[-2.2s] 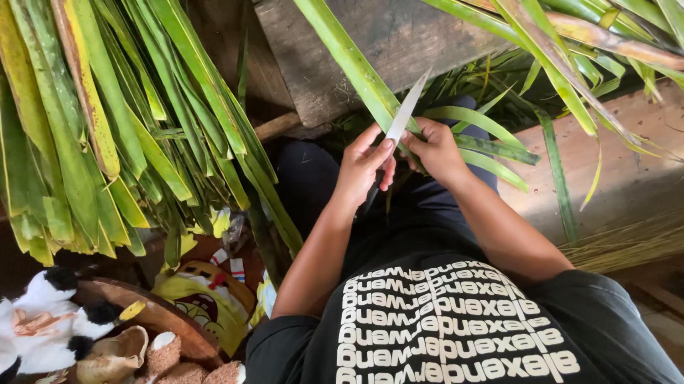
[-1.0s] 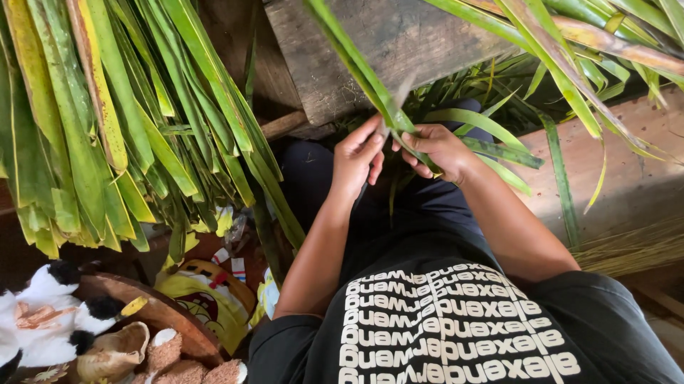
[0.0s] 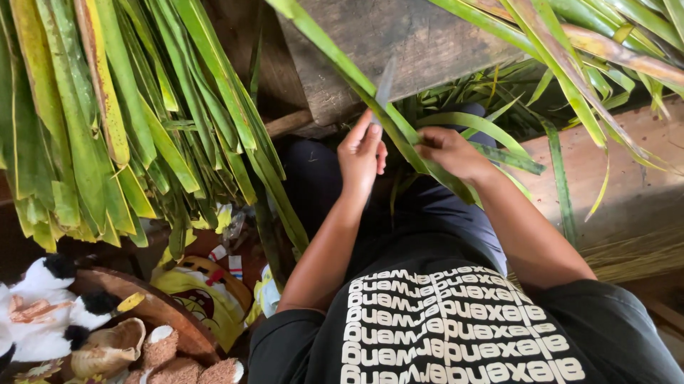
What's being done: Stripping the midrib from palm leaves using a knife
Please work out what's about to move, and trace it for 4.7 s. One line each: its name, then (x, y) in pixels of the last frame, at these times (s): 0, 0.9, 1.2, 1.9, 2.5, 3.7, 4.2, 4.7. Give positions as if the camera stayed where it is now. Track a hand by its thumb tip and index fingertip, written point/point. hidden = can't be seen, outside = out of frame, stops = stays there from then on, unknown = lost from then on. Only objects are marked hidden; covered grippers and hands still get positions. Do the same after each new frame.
black-handled knife: (377, 115) (394, 124) (384, 118) (391, 121) (369, 118) (403, 133) (402, 137) (419, 149)
palm leaf with thin midrib: (383, 111) (394, 103) (395, 108) (401, 111) (398, 111) (390, 125) (386, 127) (396, 127)
left hand: (376, 128)/(368, 112) (394, 132)/(387, 113) (384, 127)/(376, 107) (390, 129)/(378, 107) (369, 125)/(355, 103) (402, 150)/(393, 122) (400, 152)/(393, 125) (416, 147)/(409, 128)
right hand: (417, 150)/(415, 150) (415, 132)/(407, 127) (419, 137)/(410, 135) (416, 127)/(409, 122) (432, 132)/(426, 133) (416, 131)/(411, 129) (417, 121)/(412, 134) (423, 121)/(421, 120)

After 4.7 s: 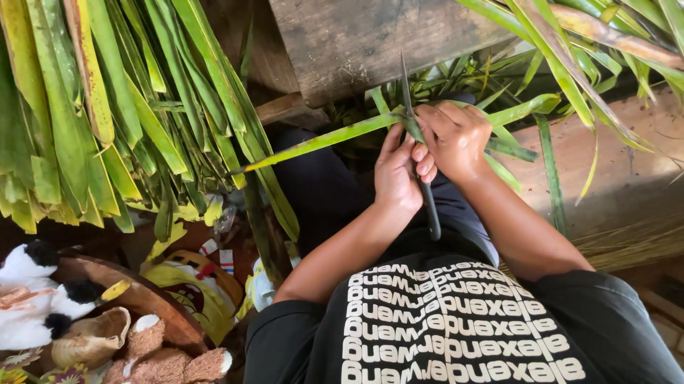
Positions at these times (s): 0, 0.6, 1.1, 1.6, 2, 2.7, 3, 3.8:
black-handled knife: (413, 141) (431, 159) (415, 154) (395, 173) (414, 135) (330, 85) (397, 122) (397, 131)
palm leaf with thin midrib: (390, 118) (427, 127) (415, 113) (422, 99) (431, 116) (412, 116) (406, 102) (373, 86)
left hand: (410, 139)/(403, 119) (427, 152)/(428, 138) (415, 158)/(418, 148) (391, 185)/(399, 166) (414, 140)/(409, 94) (338, 105)/(342, 88) (391, 131)/(358, 88) (391, 134)/(392, 101)
right hand: (417, 112)/(415, 110) (459, 75)/(456, 70) (421, 117)/(424, 109) (440, 93)/(436, 86) (406, 122)/(419, 108) (425, 139)/(424, 137) (414, 120)/(413, 118) (413, 124)/(416, 134)

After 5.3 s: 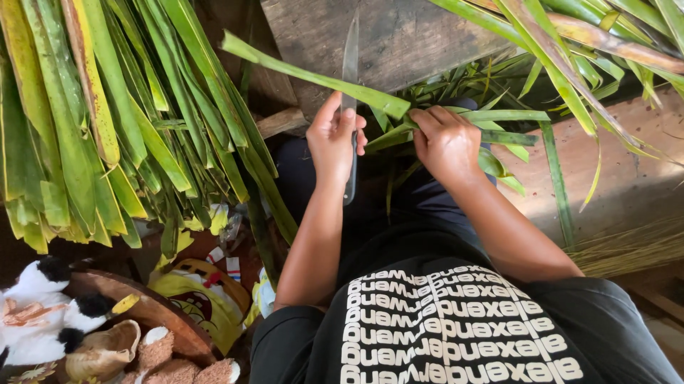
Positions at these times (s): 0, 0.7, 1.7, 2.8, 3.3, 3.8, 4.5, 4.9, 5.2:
black-handled knife: (349, 105) (338, 100) (352, 97) (375, 101) (419, 117) (396, 119) (395, 119) (366, 97) (372, 100)
palm leaf with thin midrib: (393, 106) (388, 125) (404, 125) (489, 96) (414, 85) (394, 107) (391, 90) (395, 103) (400, 110)
left hand: (352, 113)/(345, 94) (340, 110)/(323, 87) (353, 107)/(315, 77) (372, 122)/(364, 88) (417, 142)/(413, 87) (396, 122)/(397, 108) (394, 125)/(392, 98) (367, 107)/(364, 84) (372, 110)/(365, 86)
right hand: (417, 127)/(411, 115) (421, 128)/(406, 114) (414, 114)/(409, 110) (484, 54)/(484, 57) (541, 63)/(537, 64) (442, 126)/(432, 129) (414, 111)/(405, 114) (417, 124)/(408, 122) (411, 120)/(400, 126)

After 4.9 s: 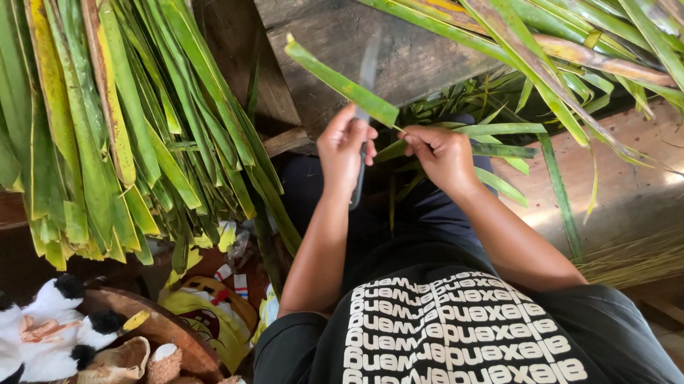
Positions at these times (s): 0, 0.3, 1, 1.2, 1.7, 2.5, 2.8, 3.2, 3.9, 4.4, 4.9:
black-handled knife: (362, 114) (368, 117) (372, 115) (378, 117) (357, 112) (360, 117) (362, 119) (367, 121) (375, 128) (384, 139) (365, 122)
palm leaf with thin midrib: (390, 119) (396, 126) (409, 144) (415, 145) (420, 142) (425, 147) (425, 144) (410, 121) (396, 128) stops
left hand: (364, 123)/(360, 102) (368, 126)/(361, 104) (370, 127)/(370, 110) (373, 127)/(373, 107) (358, 121)/(359, 110) (358, 124)/(346, 101) (361, 124)/(353, 96) (362, 127)/(359, 113) (376, 136)/(369, 115) (385, 142)/(379, 119) (367, 129)/(357, 108)
right hand: (412, 139)/(403, 137) (406, 134)/(396, 141) (404, 129)/(391, 140) (398, 125)/(387, 131) (397, 131)/(391, 129) (404, 139)/(403, 137) (409, 137)/(411, 133) (422, 131)/(427, 133) (409, 137)/(404, 131) stops

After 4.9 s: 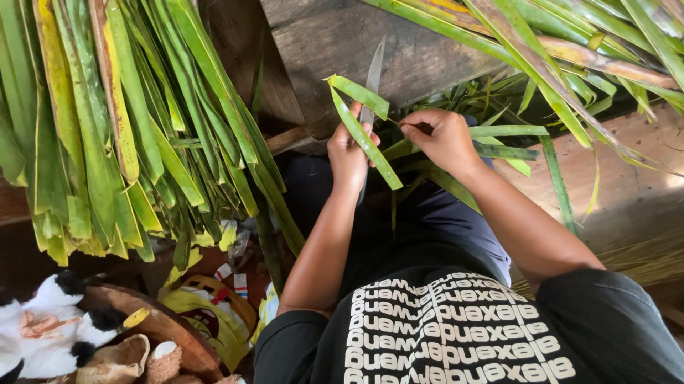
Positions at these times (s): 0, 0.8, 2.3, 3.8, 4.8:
black-handled knife: (367, 119) (352, 118) (402, 140) (363, 122) (365, 118)
palm leaf with thin midrib: (395, 122) (398, 123) (413, 121) (398, 123) (393, 124)
left hand: (369, 126)/(359, 105) (351, 122)/(336, 94) (398, 148)/(382, 115) (365, 129)/(350, 103) (368, 128)/(355, 101)

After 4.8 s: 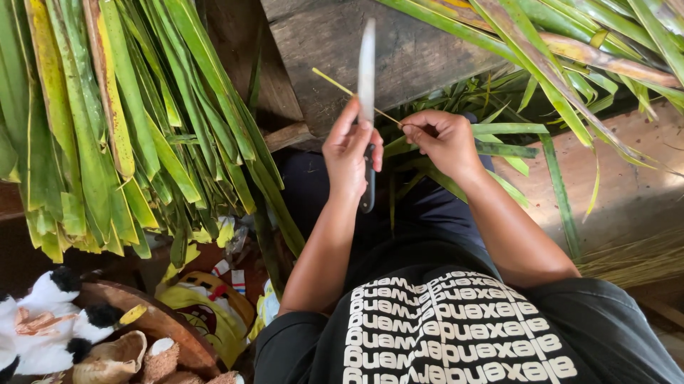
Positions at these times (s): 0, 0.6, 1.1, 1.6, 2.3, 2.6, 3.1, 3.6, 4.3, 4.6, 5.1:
black-handled knife: (367, 115) (399, 134) (382, 123) (388, 128) (380, 121) (351, 110) (385, 125) (369, 118) (394, 126) (392, 130) (369, 114)
palm leaf with thin midrib: (395, 122) (406, 120) (404, 121) (402, 123) (402, 125) (412, 124) (406, 123) (407, 125) (410, 125) (409, 125) (414, 121)
left hand: (370, 125)/(357, 98) (399, 141)/(391, 107) (382, 132)/(374, 103) (387, 134)/(377, 107) (381, 129)/(372, 105) (351, 118)/(339, 94) (386, 132)/(381, 108) (370, 124)/(363, 103) (393, 134)/(391, 112) (394, 133)/(391, 109) (363, 121)/(354, 97)

